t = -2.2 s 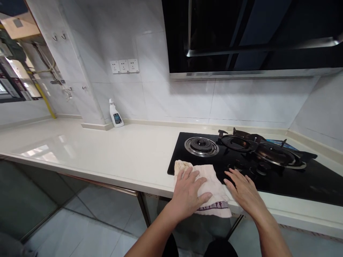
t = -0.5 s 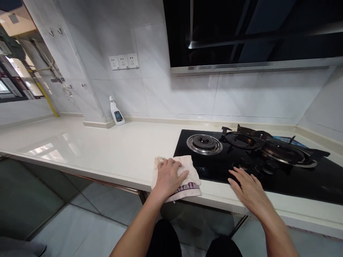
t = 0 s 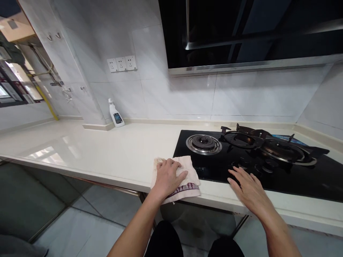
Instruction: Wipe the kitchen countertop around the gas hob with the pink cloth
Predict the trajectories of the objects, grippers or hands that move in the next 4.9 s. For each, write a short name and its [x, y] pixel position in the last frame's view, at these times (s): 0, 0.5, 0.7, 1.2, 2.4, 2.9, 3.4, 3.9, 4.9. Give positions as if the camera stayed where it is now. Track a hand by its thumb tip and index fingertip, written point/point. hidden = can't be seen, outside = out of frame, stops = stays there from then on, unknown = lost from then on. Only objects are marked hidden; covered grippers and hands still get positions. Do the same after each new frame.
pink cloth with purple stripe: [177, 178] [177, 178] [177, 178] [177, 178] [178, 177] [179, 176] [178, 177] [162, 174] [211, 185]
left hand: [185, 172]/[181, 168] [184, 172]/[181, 168] [184, 172]/[181, 168] [185, 171]/[182, 168] [185, 172]/[183, 168] [185, 171]/[183, 167] [185, 171]/[183, 167] [169, 168]/[168, 163] [233, 191]/[221, 173]

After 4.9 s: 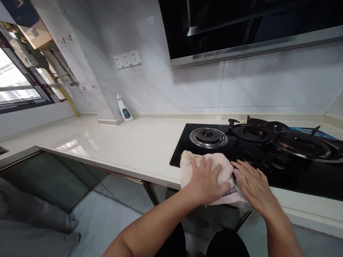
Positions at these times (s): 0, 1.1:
pink cloth with purple stripe: [210, 178] [197, 149]
left hand: [232, 185]/[222, 166] [204, 149]/[203, 144]

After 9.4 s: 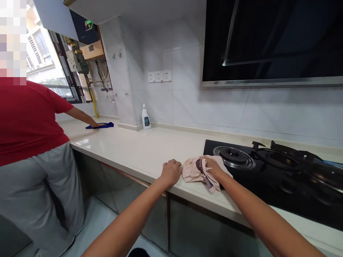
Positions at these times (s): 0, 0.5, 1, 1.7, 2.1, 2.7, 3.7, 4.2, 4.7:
pink cloth with purple stripe: [201, 159] [201, 147] [194, 154] [189, 171] [187, 169] [191, 162] [177, 152] [158, 159] [185, 170]
left hand: [180, 167]/[180, 167] [150, 161]/[152, 153] [152, 165]/[153, 156] [153, 163]/[153, 157] [129, 163]/[132, 160] [121, 154]/[124, 152] [122, 154]/[123, 153] [124, 153]/[125, 151] [125, 151]/[126, 150]

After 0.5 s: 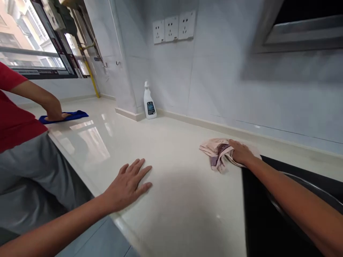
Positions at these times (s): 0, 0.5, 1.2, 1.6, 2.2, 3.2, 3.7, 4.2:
pink cloth with purple stripe: [226, 153] [216, 168] [208, 202] [205, 198] [211, 182] [190, 159] [161, 171] [203, 208]
left hand: [147, 183]/[151, 167] [148, 190]/[151, 172] [149, 192]/[152, 174] [113, 181]/[121, 173] [107, 159]/[113, 154] [109, 159]/[113, 155] [112, 158]/[115, 152] [113, 156]/[117, 151]
right hand: [226, 149]/[227, 142] [209, 162]/[214, 155] [203, 208]/[201, 192] [201, 202]/[206, 179] [208, 158]/[216, 158] [183, 145]/[185, 140] [138, 160]/[151, 152] [186, 181]/[197, 173]

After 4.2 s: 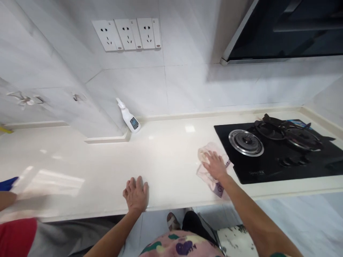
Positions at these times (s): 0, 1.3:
pink cloth with purple stripe: [214, 168] [187, 159]
right hand: [203, 164]/[204, 155] [226, 159]/[224, 158]

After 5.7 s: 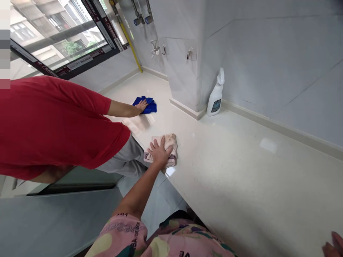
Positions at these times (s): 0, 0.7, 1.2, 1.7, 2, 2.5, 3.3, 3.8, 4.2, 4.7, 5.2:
pink cloth with purple stripe: [162, 150] [188, 170] [213, 127] [265, 225] [222, 163] [169, 161] [272, 210] [259, 203] [233, 179] outside [294, 223]
left hand: [171, 147]/[163, 138] [198, 174]/[196, 159] [227, 126]/[216, 118] [268, 253]/[284, 229] [231, 173]/[231, 156] [176, 160]/[172, 150] [283, 228]/[289, 204] [210, 170]/[214, 158] [207, 168]/[211, 157] stops

